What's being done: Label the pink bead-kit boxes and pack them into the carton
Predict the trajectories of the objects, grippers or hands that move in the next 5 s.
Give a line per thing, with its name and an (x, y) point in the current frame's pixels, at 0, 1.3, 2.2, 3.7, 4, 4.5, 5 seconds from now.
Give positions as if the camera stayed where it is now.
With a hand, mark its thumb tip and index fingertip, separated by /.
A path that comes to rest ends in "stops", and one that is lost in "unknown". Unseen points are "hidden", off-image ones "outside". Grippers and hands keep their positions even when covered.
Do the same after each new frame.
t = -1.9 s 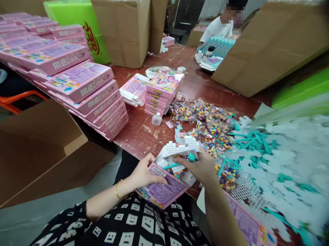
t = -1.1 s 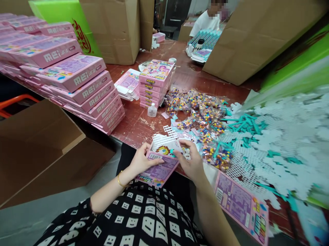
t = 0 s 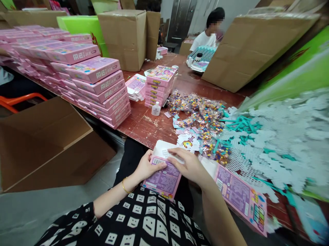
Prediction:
pink bead-kit box: (163, 178) (158, 176) (161, 178) (54, 40) (65, 40) (80, 43) hidden
pink bead-kit box: (240, 196) (240, 196) (240, 196) (240, 196) (240, 196) (240, 196) (233, 190)
left hand: (166, 165)/(156, 158) (160, 158)/(156, 154) (157, 150)/(157, 155) (70, 38)/(60, 39) (91, 53)/(85, 50) unknown

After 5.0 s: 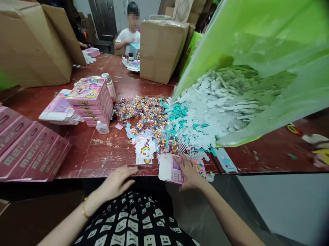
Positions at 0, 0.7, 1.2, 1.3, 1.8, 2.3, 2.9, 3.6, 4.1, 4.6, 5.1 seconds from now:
pink bead-kit box: (186, 170) (134, 163) (100, 159) stops
bunch of white pegboard, pattern card, bead bag and teal tools: hidden hidden hidden hidden hidden (144, 157) (125, 150) (134, 150) (135, 153) (134, 155) (130, 152)
right hand: (182, 188)/(176, 156) (137, 182)/(151, 147) (197, 143)/(192, 139) (190, 142)/(186, 139) (171, 130)/(172, 134) (205, 134)/(211, 138) (146, 139)/(149, 138) (144, 142)/(145, 144) (173, 132)/(169, 129) (165, 131)/(165, 130) (176, 116)/(178, 118)

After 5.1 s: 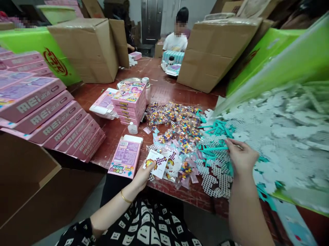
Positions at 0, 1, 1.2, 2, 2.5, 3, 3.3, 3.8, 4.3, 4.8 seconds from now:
pink bead-kit box: (126, 156) (126, 156) (126, 156) (127, 158) (136, 175) (142, 182) (143, 187) (140, 198) (140, 199) (101, 128)
bunch of white pegboard, pattern card, bead bag and teal tools: (155, 163) (152, 161) (153, 161) (147, 142) (152, 149) (150, 162) hidden hidden hidden hidden
left hand: (157, 161)/(156, 161) (158, 165)/(159, 162) (160, 169)/(158, 163) (127, 150)/(119, 149) (136, 171)/(130, 164) (144, 172)/(137, 165) (136, 167)/(135, 160) (139, 168)/(138, 167) (140, 169)/(137, 164) (76, 163)/(81, 158)
right hand: (220, 138)/(221, 140) (159, 142)/(157, 140) (162, 144)/(160, 142) (149, 141)/(154, 141) (154, 152)/(164, 142) (147, 164)/(148, 161) (159, 165)/(161, 159) (150, 172)/(151, 174) (149, 179)/(147, 172) (113, 108)/(118, 106)

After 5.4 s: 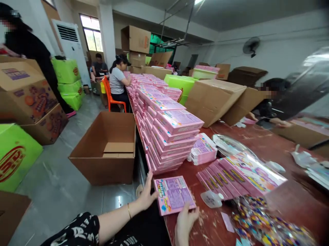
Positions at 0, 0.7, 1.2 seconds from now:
pink bead-kit box: (174, 194) (171, 185) (171, 184)
right hand: (188, 198)/(194, 201) (179, 196)/(188, 196) (174, 197)/(184, 194)

